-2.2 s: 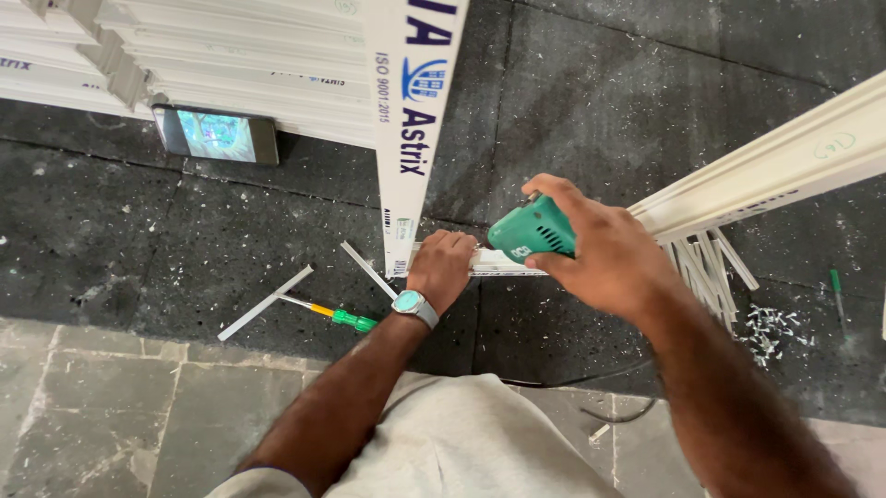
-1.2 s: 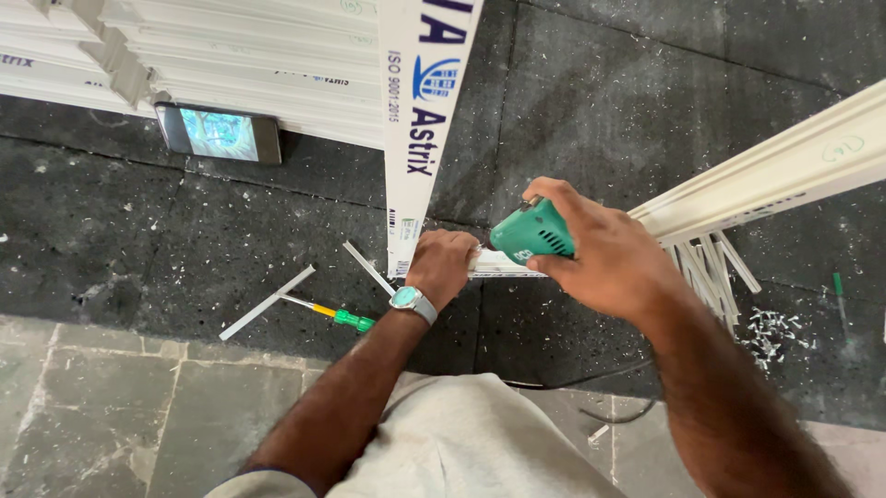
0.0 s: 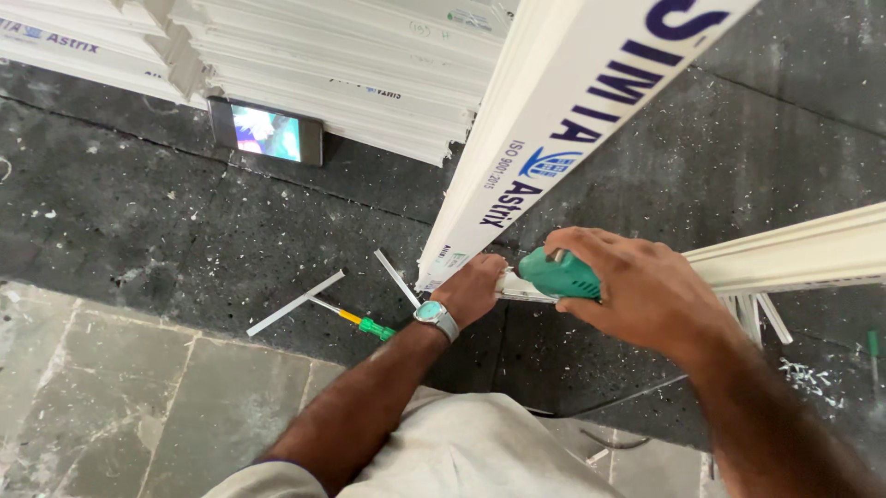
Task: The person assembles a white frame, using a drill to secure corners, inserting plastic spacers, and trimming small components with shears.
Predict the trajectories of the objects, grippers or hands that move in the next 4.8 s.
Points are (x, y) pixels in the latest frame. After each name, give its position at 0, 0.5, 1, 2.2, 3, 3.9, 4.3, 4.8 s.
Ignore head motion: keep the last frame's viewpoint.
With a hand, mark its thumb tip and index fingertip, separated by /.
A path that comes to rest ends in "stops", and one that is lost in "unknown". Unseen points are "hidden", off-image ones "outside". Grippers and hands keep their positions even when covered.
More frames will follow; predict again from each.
green electric drill: (559, 274) (557, 274) (552, 282) (651, 354) (621, 380) stops
white window frame: (523, 288) (530, 295) (529, 297) (524, 280) (528, 284) (529, 298) (511, 279) (507, 276)
left hand: (495, 276)/(503, 269) (492, 283)/(499, 278) (494, 283)/(500, 280) (490, 269)/(497, 265) (486, 290)/(499, 279) (440, 303)/(413, 269) (430, 258)/(406, 232) (431, 261)/(413, 226)
right hand: (556, 304)/(551, 239) (551, 304)/(556, 241) (546, 317)/(544, 251) (646, 370)/(664, 309) (774, 393)/(786, 392) (788, 398)/(789, 406) (602, 355)/(599, 345) (503, 337)/(505, 335)

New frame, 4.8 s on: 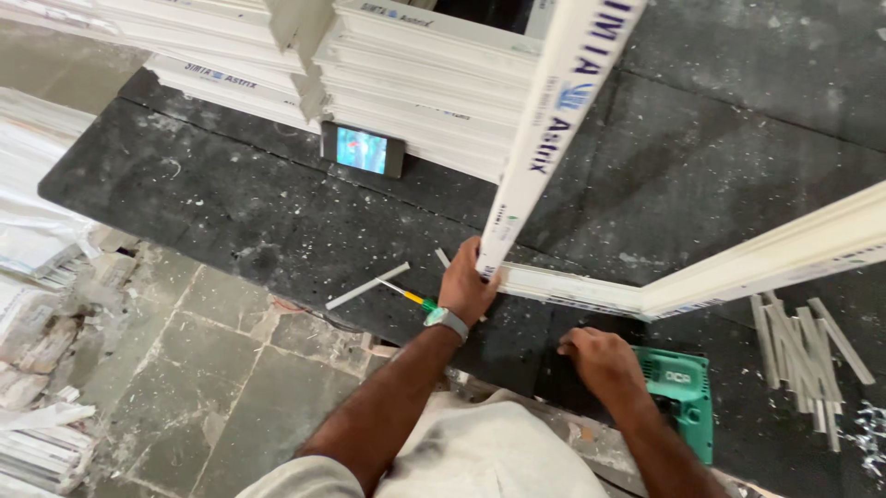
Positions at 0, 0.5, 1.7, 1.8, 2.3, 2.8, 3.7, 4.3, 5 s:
green electric drill: (676, 382) (676, 382) (676, 382) (676, 382) (676, 382) (678, 383) (635, 299) (611, 284) (595, 274)
green and yellow screwdriver: (415, 299) (392, 293) (401, 302) stops
thin grey spacer strip: (443, 259) (449, 311) (430, 297) stops
left hand: (499, 270)/(483, 240) (472, 353)/(453, 309) (502, 273)/(495, 249) (502, 273)/(495, 248) (502, 274)/(491, 245) (505, 266)/(495, 253) (506, 275)/(496, 258) stops
right hand: (565, 345)/(567, 344) (568, 353)/(572, 347) (577, 354)/(581, 348) (576, 353)/(581, 349) (710, 393)/(753, 378) (679, 414)/(692, 396) (666, 333)/(668, 305) (655, 320)/(659, 288) (645, 308)/(650, 272)

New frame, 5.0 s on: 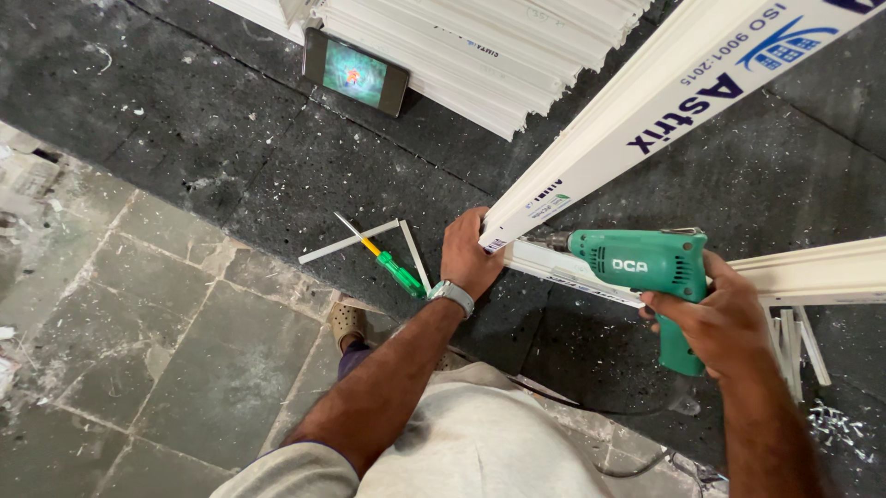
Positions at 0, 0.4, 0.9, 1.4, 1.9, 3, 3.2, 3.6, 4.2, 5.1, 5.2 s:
green electric drill: (640, 266) (609, 233) (581, 216) (582, 212) (589, 200) (586, 198) (582, 204) (594, 214) (695, 364) (726, 380) (726, 380)
left hand: (504, 242)/(491, 216) (500, 241)/(491, 214) (500, 240)/(490, 213) (495, 240)/(491, 214) (495, 243)/(491, 212) (504, 249)/(499, 213) (503, 246)/(497, 214) (499, 247)/(496, 215) (495, 242)/(494, 210) (484, 239)/(491, 217) (483, 236)/(488, 214)
right hand: (650, 296)/(661, 259) (604, 273)/(650, 204) (561, 258)/(594, 190) (572, 253)/(597, 200) (578, 249)/(593, 212) (570, 250)/(575, 208) (572, 260)/(586, 209) (575, 252)/(586, 194) (676, 370)/(665, 326) (658, 323)/(676, 317) (654, 320)/(669, 314)

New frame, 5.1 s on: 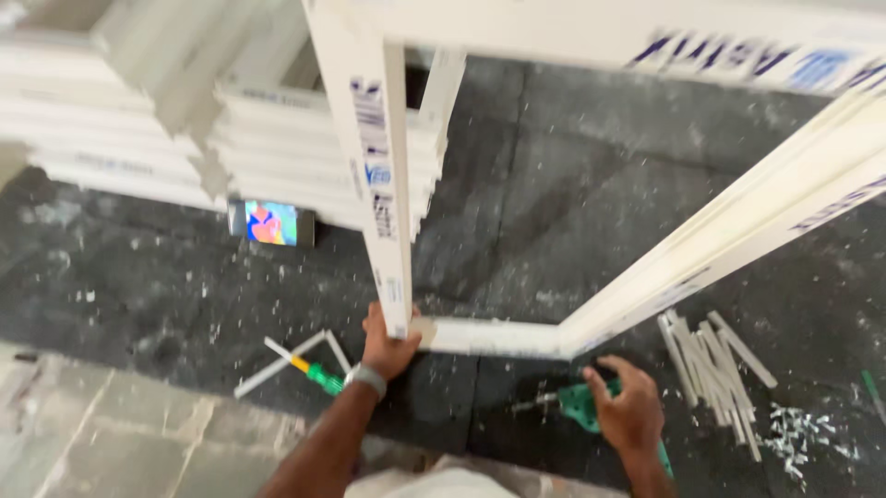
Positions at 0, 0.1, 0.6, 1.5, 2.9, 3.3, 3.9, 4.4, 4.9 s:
white window frame: (487, 338) (484, 335) (486, 332) (513, 199) (482, 339) (479, 339) (485, 328) (492, 341) (492, 341)
thin grey spacer strip: (278, 365) (278, 365) (278, 365) (278, 365) (278, 365) (278, 365) (278, 365) (291, 354) (303, 343)
left hand: (413, 335)/(412, 314) (411, 333)/(410, 312) (410, 363)/(375, 340) (455, 420)/(425, 419) (411, 311)/(400, 294) (419, 312)/(396, 288) (424, 320)/(391, 257) (312, 344)/(312, 325) (300, 363)/(291, 348)
right hand: (586, 370)/(604, 359) (585, 368)/(600, 358) (574, 352)/(621, 322) (594, 192)/(598, 181) (626, 373)/(624, 362) (576, 390)/(574, 374) (516, 416)/(508, 397) (486, 440)/(483, 425) (440, 455)/(439, 441)

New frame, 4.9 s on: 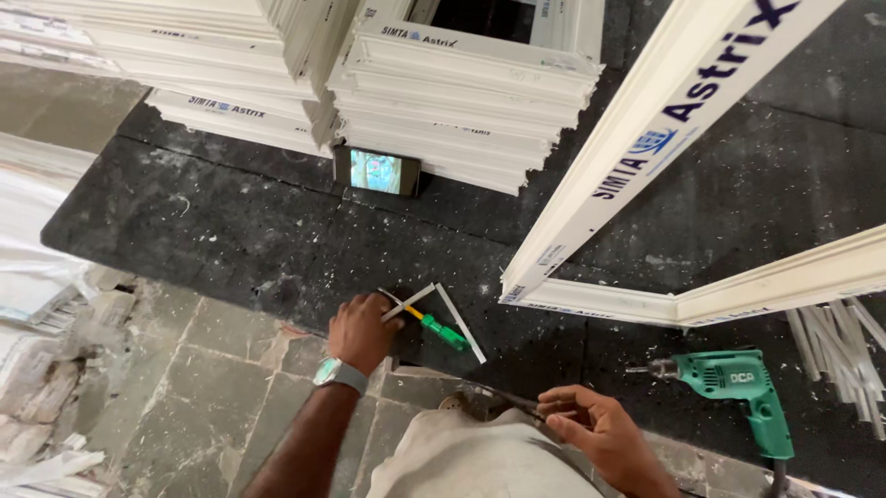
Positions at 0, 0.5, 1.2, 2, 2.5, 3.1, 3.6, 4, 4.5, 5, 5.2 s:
thin grey spacer strip: (406, 303) (391, 273) (432, 283) (453, 309) (476, 331) (517, 356) (558, 429) outside outside outside outside
left hand: (398, 322)/(387, 307) (389, 278)/(384, 276) (434, 283)/(449, 285) (446, 292)/(456, 295) (481, 317)/(473, 315) (515, 373)/(517, 361) (551, 447)/(542, 440) outside outside outside outside
right hand: (550, 419)/(543, 405) (517, 433)/(507, 406) (527, 401)/(519, 379) (517, 381)/(512, 363) (521, 378)/(520, 358) (552, 366)/(557, 335) (580, 407)/(583, 400) (586, 494)/(584, 484) outside outside outside

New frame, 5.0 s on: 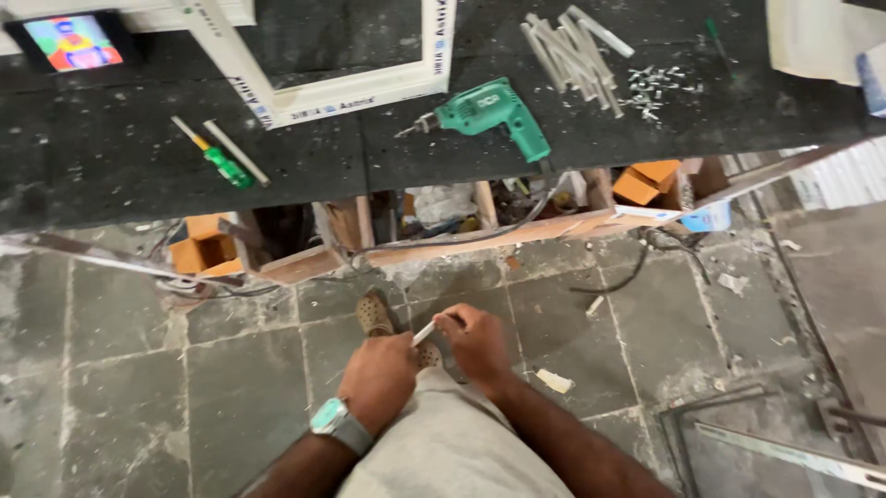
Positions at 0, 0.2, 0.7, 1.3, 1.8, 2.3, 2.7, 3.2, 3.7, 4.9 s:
thin grey spacer strip: (421, 335) (411, 329) (417, 313) (436, 304) (444, 303) (504, 300) (536, 336) (527, 353) (499, 326) (442, 220)
left hand: (412, 349)/(412, 356) (398, 346)/(397, 349) (406, 323)/(404, 331) (425, 309)/(422, 315) (434, 309)/(438, 309) (503, 311)/(496, 302) (532, 348)/(525, 342) (527, 366)/(517, 359) (493, 336)/(486, 327) (438, 209)/(434, 201)
right hand: (439, 315)/(442, 316) (428, 311)/(431, 314) (430, 307)/(435, 306) (454, 301)/(455, 306) (462, 296)/(473, 299) (521, 291)/(526, 289) (553, 322)/(559, 322) (546, 338)/(549, 339) (513, 338)/(516, 321) (506, 256)/(505, 257)

